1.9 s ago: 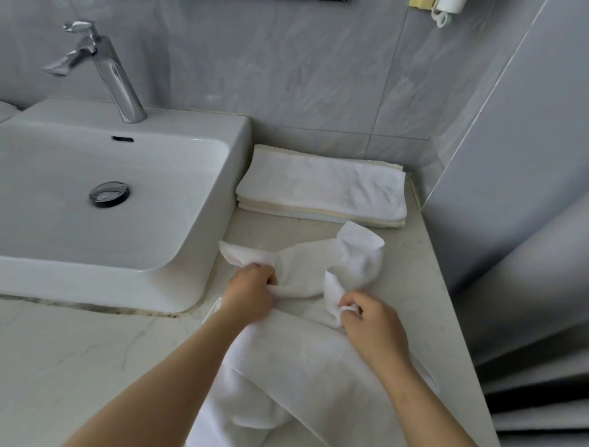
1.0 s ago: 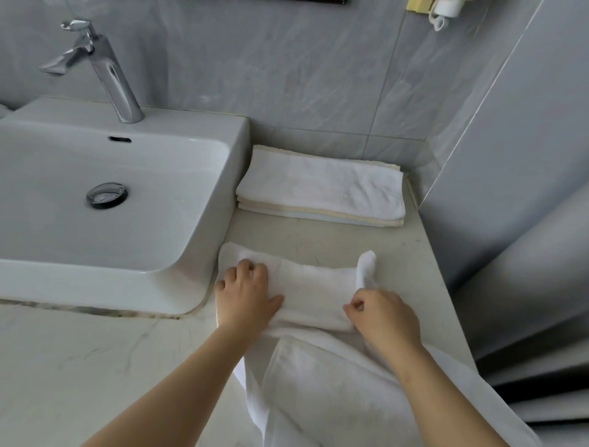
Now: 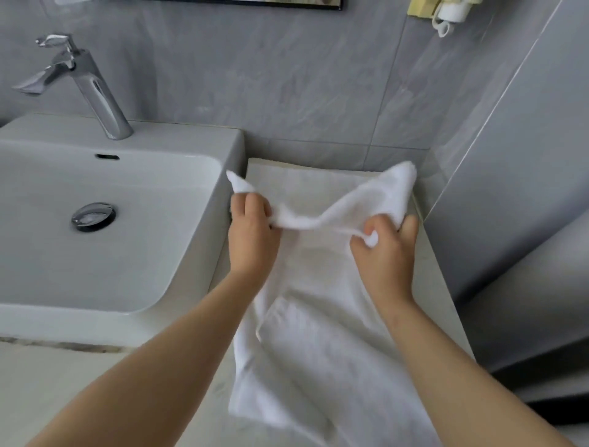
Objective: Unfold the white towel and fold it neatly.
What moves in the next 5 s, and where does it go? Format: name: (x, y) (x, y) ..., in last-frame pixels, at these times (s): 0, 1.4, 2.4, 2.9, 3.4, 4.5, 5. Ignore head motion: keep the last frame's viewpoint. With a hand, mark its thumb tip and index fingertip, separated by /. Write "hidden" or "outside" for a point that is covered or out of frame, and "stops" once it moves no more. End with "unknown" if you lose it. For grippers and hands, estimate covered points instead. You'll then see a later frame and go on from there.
white towel with gold hotel logo: (322, 304) (320, 298) (324, 304) (325, 307) (319, 297) (318, 250) (318, 244)
left hand: (267, 221)/(264, 209) (284, 302)/(256, 332) (312, 303)/(299, 305) (300, 308)/(287, 277) (273, 247)/(266, 229) (256, 154)/(250, 138) (268, 156)/(253, 136)
right hand: (359, 238)/(364, 231) (313, 321)/(323, 347) (398, 309)/(396, 312) (351, 314)/(358, 286) (369, 274)/(367, 267) (387, 144)/(382, 141) (364, 155)/(358, 157)

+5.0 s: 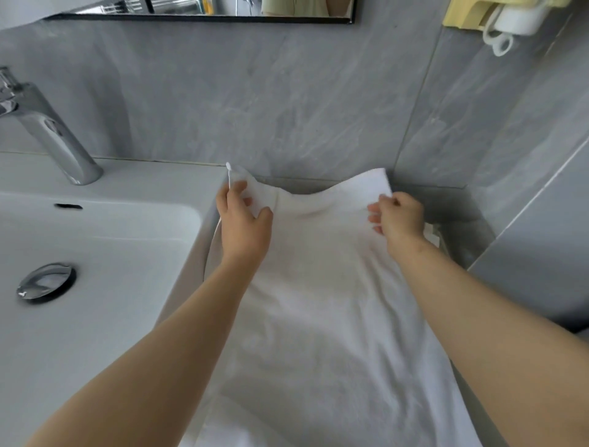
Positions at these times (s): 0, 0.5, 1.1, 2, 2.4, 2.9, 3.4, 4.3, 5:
white towel with gold hotel logo: (324, 323) (337, 336) (339, 407) outside outside (329, 433) (330, 362) (326, 357) (332, 354)
left hand: (260, 207)/(242, 181) (282, 232)/(266, 195) (287, 436)/(292, 415) outside outside outside (233, 350)/(234, 329) (246, 382)/(209, 343) (246, 406)/(220, 360)
right hand: (382, 199)/(376, 203) (387, 220)/(412, 188) outside/(329, 427) outside outside outside (480, 388)/(484, 378) (434, 399)/(439, 389) (415, 416)/(437, 404)

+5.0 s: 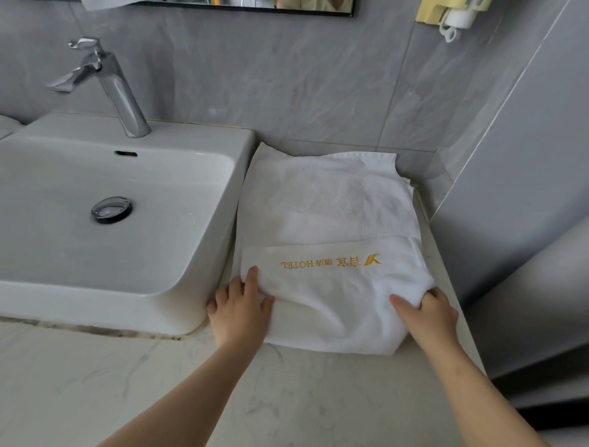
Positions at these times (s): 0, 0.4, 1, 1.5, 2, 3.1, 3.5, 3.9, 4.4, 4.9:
white towel with gold hotel logo: (331, 256) (333, 247) (339, 291) (320, 338) (325, 332) (329, 281) (331, 284) (327, 287) stops
left hand: (270, 289)/(250, 260) (266, 261)/(253, 235) (244, 287)/(225, 258) (224, 367)/(227, 348) (237, 295)/(233, 296) (250, 202)/(246, 192) (267, 264)/(263, 242) (246, 325)/(242, 306) (236, 342)/(224, 336) (226, 345)/(203, 325)
right hand: (388, 294)/(405, 295) (405, 267)/(408, 254) (430, 326)/(428, 305) (421, 388)/(420, 392) (432, 344)/(435, 349) (404, 216)/(403, 212) (397, 283)/(412, 265) (409, 345)/(422, 324) (413, 353)/(427, 343) (415, 367)/(431, 386)

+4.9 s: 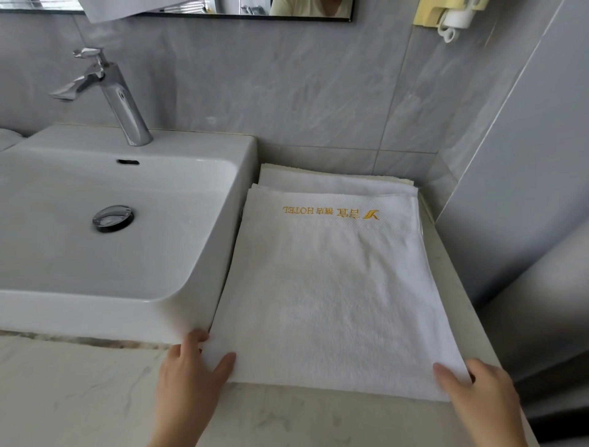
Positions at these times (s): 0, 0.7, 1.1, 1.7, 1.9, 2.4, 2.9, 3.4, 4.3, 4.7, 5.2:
white towel with gold hotel logo: (333, 293) (332, 311) (332, 333) (336, 348) (338, 356) (333, 353) (332, 345) (333, 340) (335, 337) (329, 335) (330, 346)
left hand: (232, 354)/(207, 333) (224, 348)/(218, 341) (231, 344)/(216, 335) (237, 332)/(220, 309) (246, 318)/(224, 300) (266, 261)/(252, 234) (290, 253)/(295, 238) (286, 236)/(283, 236) (279, 239)/(278, 244) (273, 226)/(275, 229) (271, 239)/(270, 236)
right hand: (431, 372)/(449, 392) (438, 378)/(456, 364) (438, 377)/(448, 377) (443, 367)/(441, 366) (440, 353)/(446, 353) (427, 279)/(431, 261) (379, 270)/(388, 258) (391, 246)/(397, 252) (426, 264)/(428, 260) (411, 251)/(417, 252) (412, 256)/(413, 258)

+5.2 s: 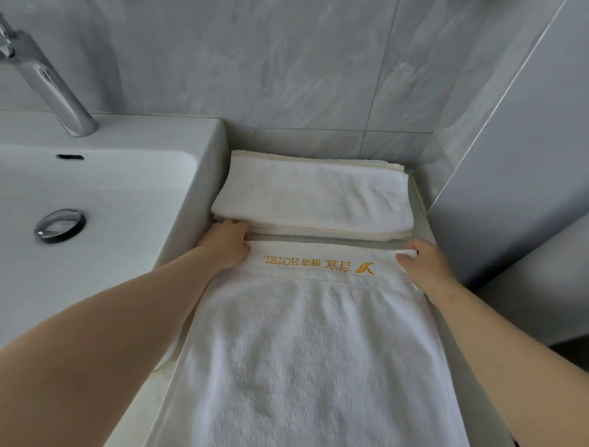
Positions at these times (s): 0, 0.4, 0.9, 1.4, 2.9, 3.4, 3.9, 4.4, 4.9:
white towel with gold hotel logo: (313, 348) (316, 351) (315, 351) (318, 353) (326, 370) stops
left hand: (245, 241)/(244, 236) (245, 247)/(244, 243) (249, 249)/(239, 251) (240, 257)/(237, 258) (305, 378)/(287, 304) (298, 396)/(284, 371) outside/(254, 358) (224, 400)/(231, 370) outside/(265, 397)
right hand: (399, 255)/(401, 258) (398, 256)/(401, 258) (403, 268)/(416, 275) (405, 261)/(408, 269) (357, 376)/(363, 324) (356, 421)/(365, 372) outside/(415, 366) outside/(357, 429) outside

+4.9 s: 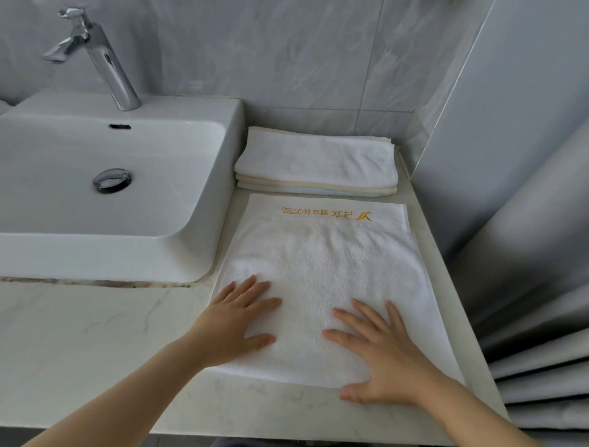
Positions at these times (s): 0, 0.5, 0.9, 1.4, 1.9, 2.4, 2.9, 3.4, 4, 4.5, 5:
white towel with gold hotel logo: (329, 290) (326, 281) (325, 258) (334, 252) (336, 274) (336, 269) (343, 272) (336, 281) (338, 281) (347, 285) (344, 285)
left hand: (282, 332)/(282, 299) (274, 362)/(288, 301) (248, 274)/(263, 268) (238, 232)/(241, 237) (247, 245)/(248, 252) (239, 245)/(244, 249) (231, 227)/(239, 238) (239, 238)/(234, 248) (242, 237)/(237, 241) (280, 225)/(283, 226) (275, 226)/(275, 226)
right hand: (336, 398)/(326, 338) (340, 343)/(333, 334) (372, 297)/(363, 283) (444, 251)/(445, 257) (429, 247)/(422, 260) (420, 251)/(420, 258) (433, 242)/(426, 239) (415, 247)/(410, 246) (417, 243)/(412, 244) (421, 238)/(423, 243) (414, 235)/(418, 232)

